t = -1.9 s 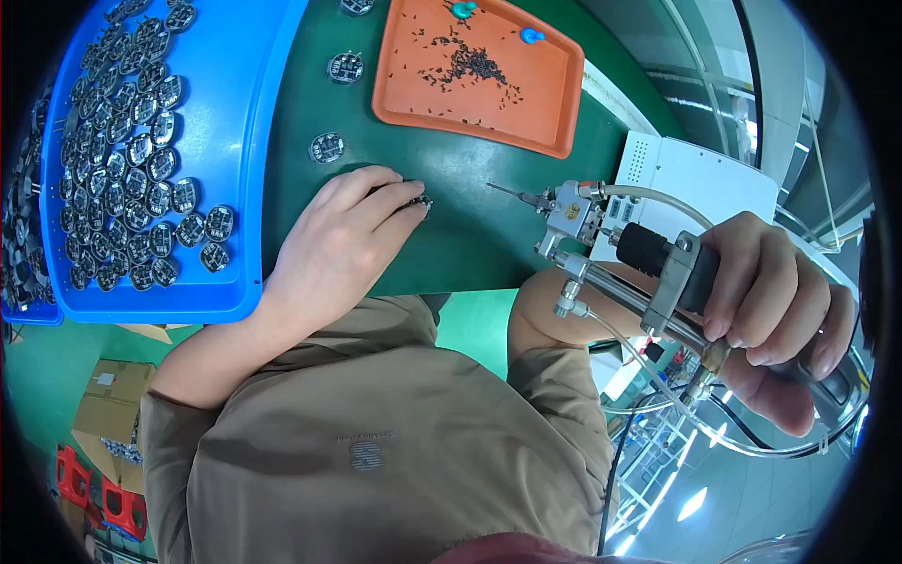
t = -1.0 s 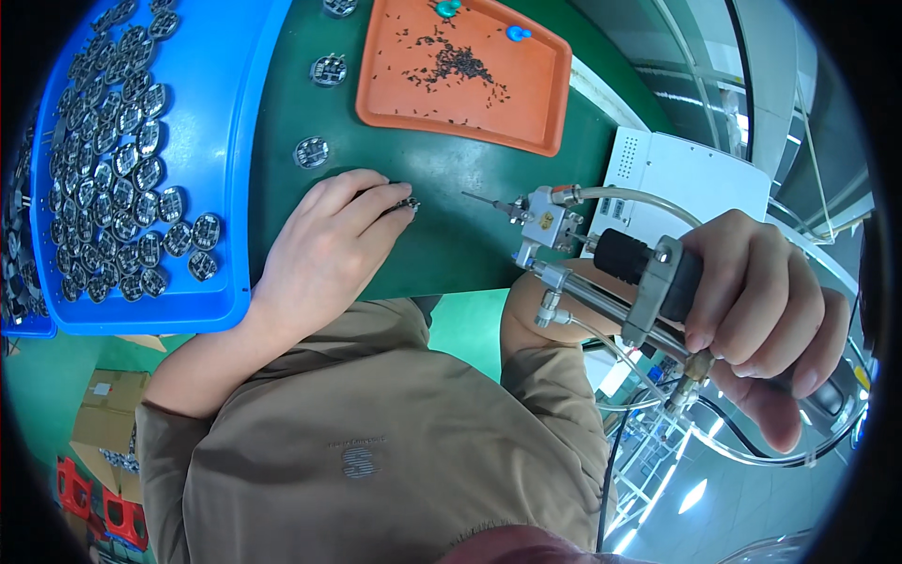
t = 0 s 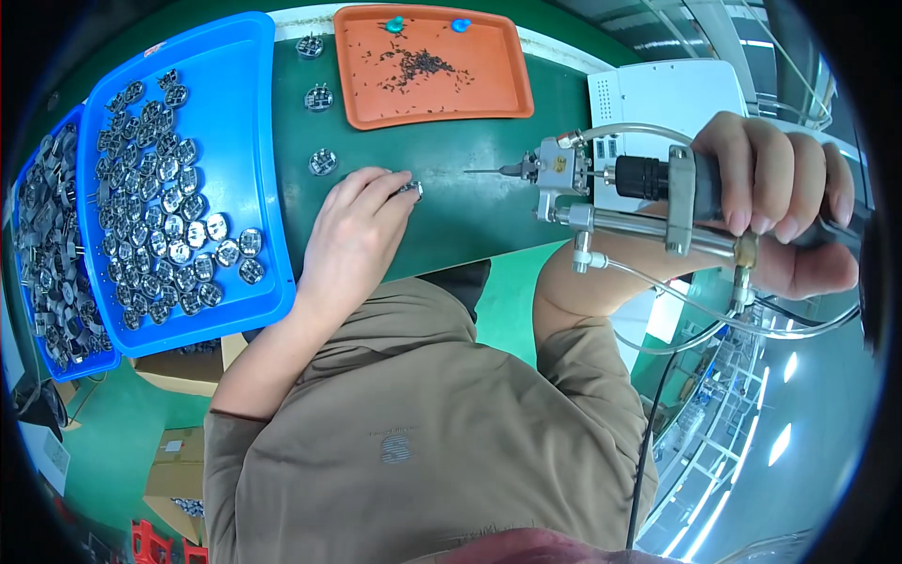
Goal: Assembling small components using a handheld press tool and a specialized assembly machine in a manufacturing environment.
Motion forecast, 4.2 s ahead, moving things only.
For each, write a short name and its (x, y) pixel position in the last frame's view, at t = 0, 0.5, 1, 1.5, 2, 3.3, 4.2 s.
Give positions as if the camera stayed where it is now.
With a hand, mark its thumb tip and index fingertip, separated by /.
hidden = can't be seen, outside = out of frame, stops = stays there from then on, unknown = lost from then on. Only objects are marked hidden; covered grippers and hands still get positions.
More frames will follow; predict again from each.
grey electric screwdriver with feed nozzle: (698, 186) (739, 154) (820, 205) (775, 242) stops
left hand: (401, 215)/(412, 194) (404, 214)/(408, 194) (447, 253)/(467, 250) (548, 219)/(567, 207) (676, 223)/(700, 228) (696, 211)/(712, 230) (688, 223)/(703, 227)
right hand: (838, 294)/(828, 233) (774, 113)/(753, 90) (669, 113)/(704, 27) (556, 350)/(566, 350) (523, 288)/(523, 279) (448, 256)/(447, 247) (533, 327)/(524, 311)

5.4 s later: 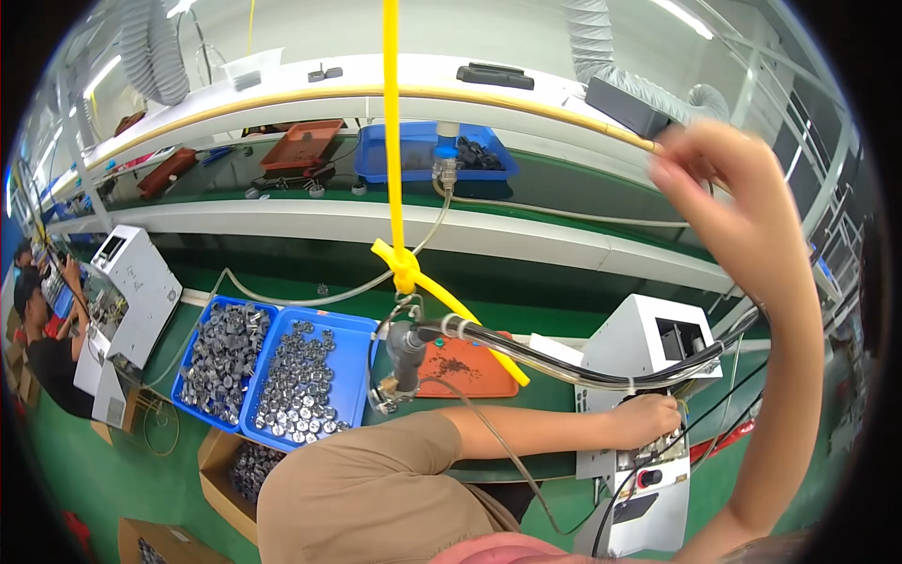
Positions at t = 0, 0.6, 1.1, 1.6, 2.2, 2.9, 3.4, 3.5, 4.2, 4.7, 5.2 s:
thin metal pick tool: hidden hidden hidden hidden (726, 435) (711, 437) (711, 438) (714, 438) (721, 455) (702, 470) (717, 442)
left hand: (667, 432)/(665, 428) (669, 437)/(673, 431) (658, 421)/(665, 418) (654, 396)/(672, 397) (668, 425)/(687, 428) (665, 436)/(679, 433) (662, 437)/(671, 437) (661, 437)/(670, 437) (667, 447)/(675, 439) (672, 476)/(667, 448) (659, 463)/(657, 447)
right hand: (672, 171)/(679, 173) (573, 112)/(556, 109) (566, 121)/(555, 109) (839, 306)/(846, 271) (723, 438)/(735, 417) (709, 440)/(724, 415) (710, 444)/(725, 420) (711, 446)/(728, 422) (732, 464)/(754, 442) (706, 480)/(730, 466) (719, 455)/(744, 433)

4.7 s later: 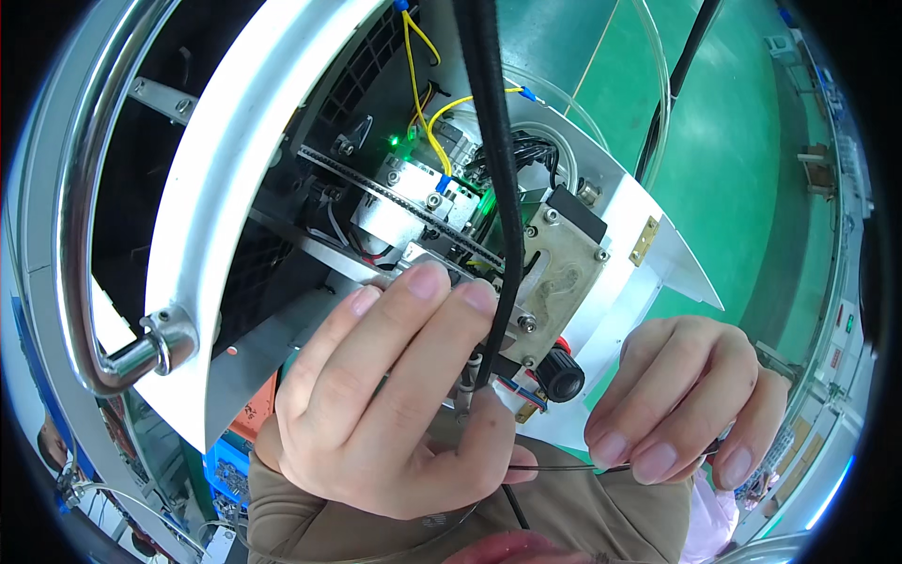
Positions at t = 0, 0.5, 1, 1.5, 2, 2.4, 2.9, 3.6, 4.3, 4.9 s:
thin metal pick tool: (620, 467) (658, 327) (547, 274) (538, 276) (524, 274) (589, 253) (626, 282) (592, 269) (607, 248) (613, 197)
left hand: (543, 453)/(475, 392) (493, 414)/(450, 395) (468, 415)/(432, 399) (489, 409)/(427, 400) (461, 400)/(433, 389) (500, 401)/(425, 390) (505, 403)/(423, 397) (507, 414)/(426, 395) stops
right hand: (647, 484)/(720, 482) (689, 383)/(805, 334) (566, 313)/(585, 243) (564, 299)/(564, 241) (553, 311)/(548, 269) (556, 269)/(553, 195) (681, 291)/(715, 185) (642, 280)/(664, 176) (658, 241)/(659, 138) (645, 156)/(624, 106)

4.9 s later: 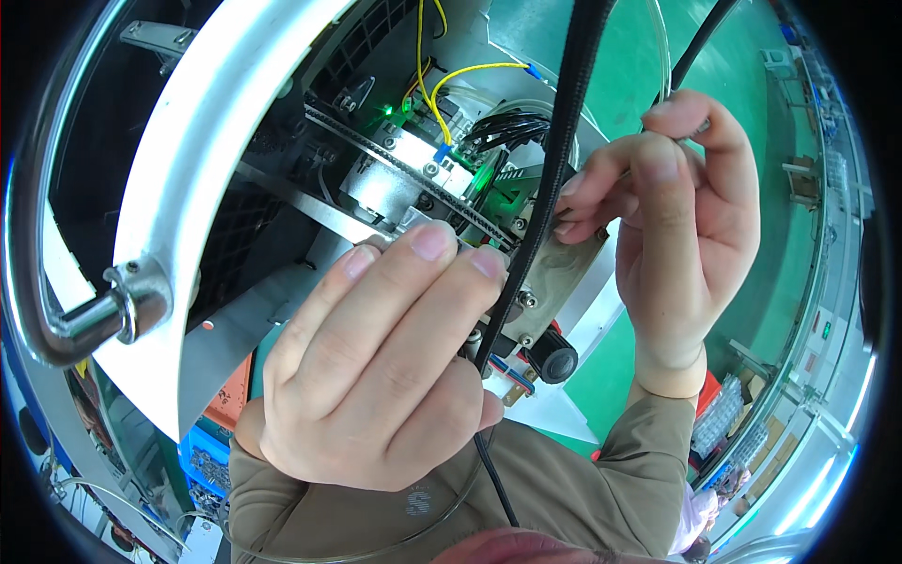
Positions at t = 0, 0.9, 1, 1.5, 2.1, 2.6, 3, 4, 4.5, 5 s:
thin metal pick tool: (620, 176) (596, 246) (599, 244) (615, 236) (629, 229) (603, 163) (612, 169) (689, 172) (704, 274) hidden
left hand: (512, 393)/(418, 372) (515, 392)/(430, 371) (507, 373)/(433, 358) (463, 343)/(438, 343) (483, 368)/(437, 353) (487, 371)/(423, 360) (485, 371)/(425, 360) (464, 363)/(428, 351) (462, 342)/(452, 331) (468, 292)/(451, 277)
right hand: (655, 139)/(635, 90) (615, 263)/(634, 206) (628, 199)/(634, 138) (604, 106)/(570, 73) (655, 211)/(671, 165) (611, 130)/(599, 87) (632, 125)/(614, 93) (725, 130)/(670, 93) (749, 265)/(713, 225) (679, 351)/(664, 335)

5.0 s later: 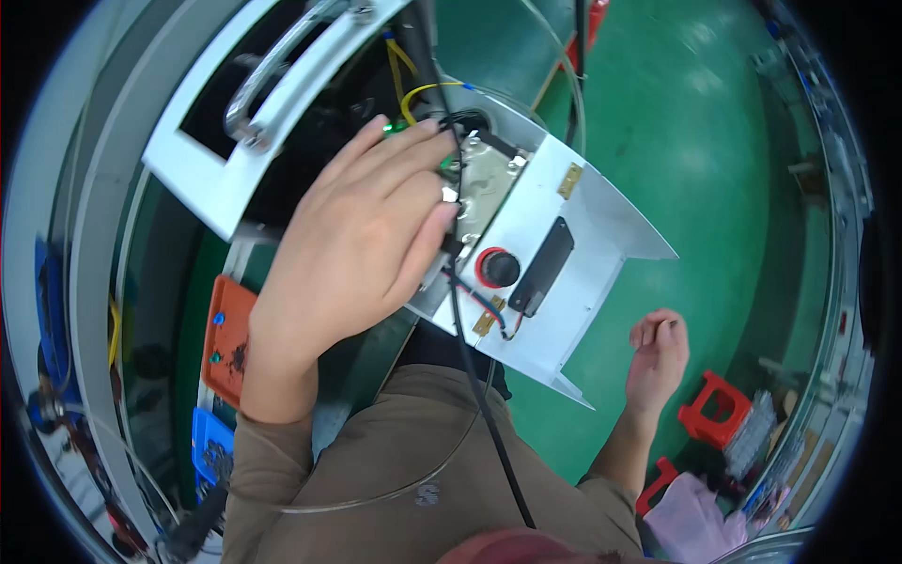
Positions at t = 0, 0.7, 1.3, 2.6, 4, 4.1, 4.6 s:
left hand: (432, 208)/(422, 201) (268, 512)/(277, 516) (212, 321)/(214, 306) (289, 139)/(297, 135) (241, 162)/(250, 157) (241, 148)/(249, 144) (311, 102)/(317, 87)
right hand: (669, 326)/(653, 314) (584, 321)/(578, 326) (696, 386)/(706, 334) (594, 340)/(581, 309) unknown

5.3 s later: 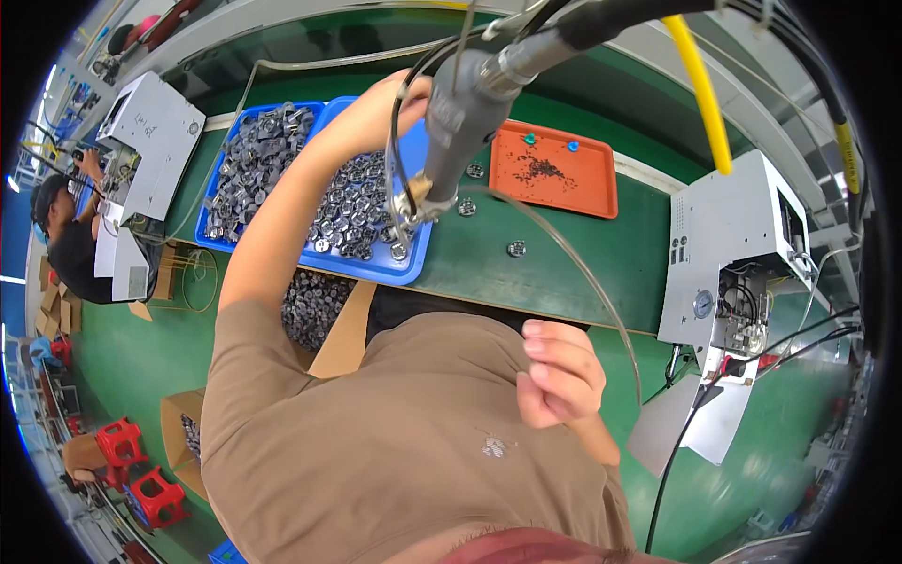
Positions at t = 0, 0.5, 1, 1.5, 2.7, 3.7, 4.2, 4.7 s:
grey electric screwdriver with feed nozzle: (454, 141) (586, 150) (659, 212) (663, 212) (702, 224) (623, 254) (605, 253) (602, 248)
small round metal component: hidden (466, 177) (490, 247) (483, 244) hidden (477, 228) stops
left hand: (441, 109)/(448, 104) (466, 179)/(473, 181) (477, 253)/(486, 251) (476, 268)/(490, 255) (475, 244)/(491, 234) (509, 268)/(518, 252) (518, 264)/(524, 251) (519, 264)/(524, 250)
right hand: (519, 373)/(536, 358) (572, 126)/(604, 58) (629, 186)/(619, 160) (754, 216)/(708, 142) (747, 204)/(700, 144) (653, 235)/(640, 188) (639, 251)/(633, 201) (642, 259)/(631, 205)

